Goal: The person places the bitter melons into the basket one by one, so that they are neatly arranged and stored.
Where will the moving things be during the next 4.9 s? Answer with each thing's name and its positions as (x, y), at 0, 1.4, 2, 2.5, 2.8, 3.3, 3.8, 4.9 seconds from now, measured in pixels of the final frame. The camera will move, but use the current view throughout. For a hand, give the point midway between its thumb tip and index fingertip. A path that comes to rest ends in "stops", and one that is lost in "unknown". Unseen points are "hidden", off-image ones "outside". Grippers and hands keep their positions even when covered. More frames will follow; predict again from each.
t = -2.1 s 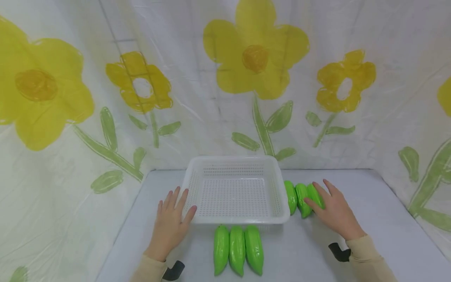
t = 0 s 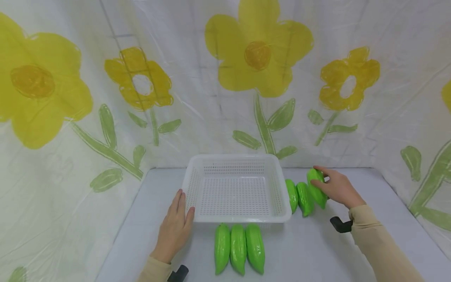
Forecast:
green bitter melon: (316, 188) (228, 179) (202, 188) (203, 191) stops
right hand: (309, 174) (220, 168) (197, 177) (198, 181) (196, 180) (194, 178) (192, 174) (220, 176)

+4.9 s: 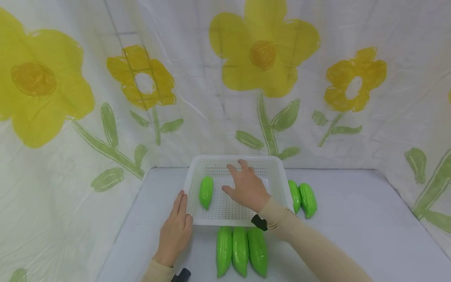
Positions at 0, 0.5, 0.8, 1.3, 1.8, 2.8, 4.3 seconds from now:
green bitter melon: (308, 200) (308, 200) (308, 200) (308, 200) (308, 200) (307, 200) (253, 175)
right hand: (223, 176) (279, 167) (300, 172) (305, 180) (304, 186) (300, 189) (245, 162)

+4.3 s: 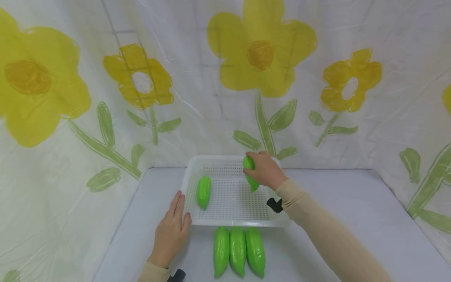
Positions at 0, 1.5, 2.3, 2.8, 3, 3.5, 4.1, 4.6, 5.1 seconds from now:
green bitter melon: (251, 174) (215, 193) stops
right hand: (243, 162) (210, 185) (207, 180) (204, 170) (204, 171) (216, 172) (259, 169) (291, 170) (289, 180)

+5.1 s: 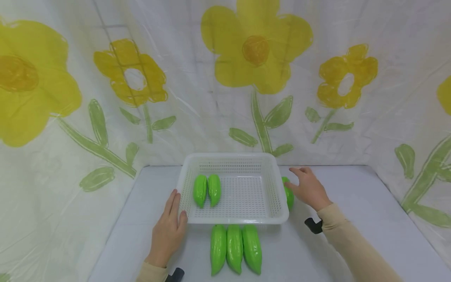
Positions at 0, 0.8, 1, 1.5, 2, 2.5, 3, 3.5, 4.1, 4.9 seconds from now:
green bitter melon: (289, 193) (286, 189) (286, 190) (286, 190) (293, 180) (295, 175) (282, 172) (247, 176) (230, 178) (225, 191)
right hand: (285, 177) (274, 183) (274, 184) (275, 184) (287, 171) (289, 164) (275, 161) (238, 166) (221, 169) (215, 183)

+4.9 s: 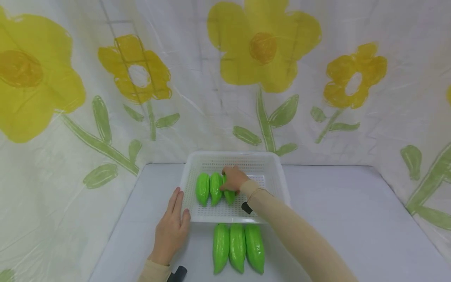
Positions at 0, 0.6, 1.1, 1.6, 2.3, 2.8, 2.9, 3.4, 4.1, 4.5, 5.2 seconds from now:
left hand: (181, 201) (181, 201) (180, 201) (181, 201) (181, 201) (181, 201) (180, 201) (181, 201) (181, 200) (193, 215) (221, 242)
right hand: (218, 182) (217, 182) (218, 177) (220, 170) (229, 172) (263, 172) (270, 172) (275, 192) (275, 196) stops

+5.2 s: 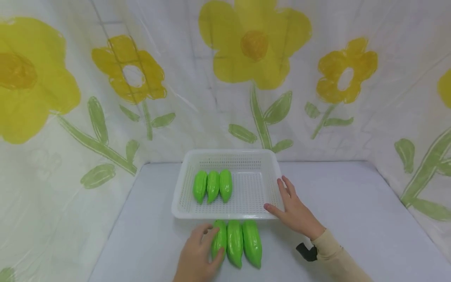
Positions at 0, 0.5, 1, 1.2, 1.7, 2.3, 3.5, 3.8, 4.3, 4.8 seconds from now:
green bitter melon: (219, 241) (220, 243) (220, 242) (220, 242) (229, 247) (223, 217) (241, 166) (241, 165) (243, 174) (243, 181)
left hand: (218, 238) (224, 243) (225, 241) (225, 241) (235, 253) (229, 220) (245, 168) (245, 167) (246, 176) (244, 182)

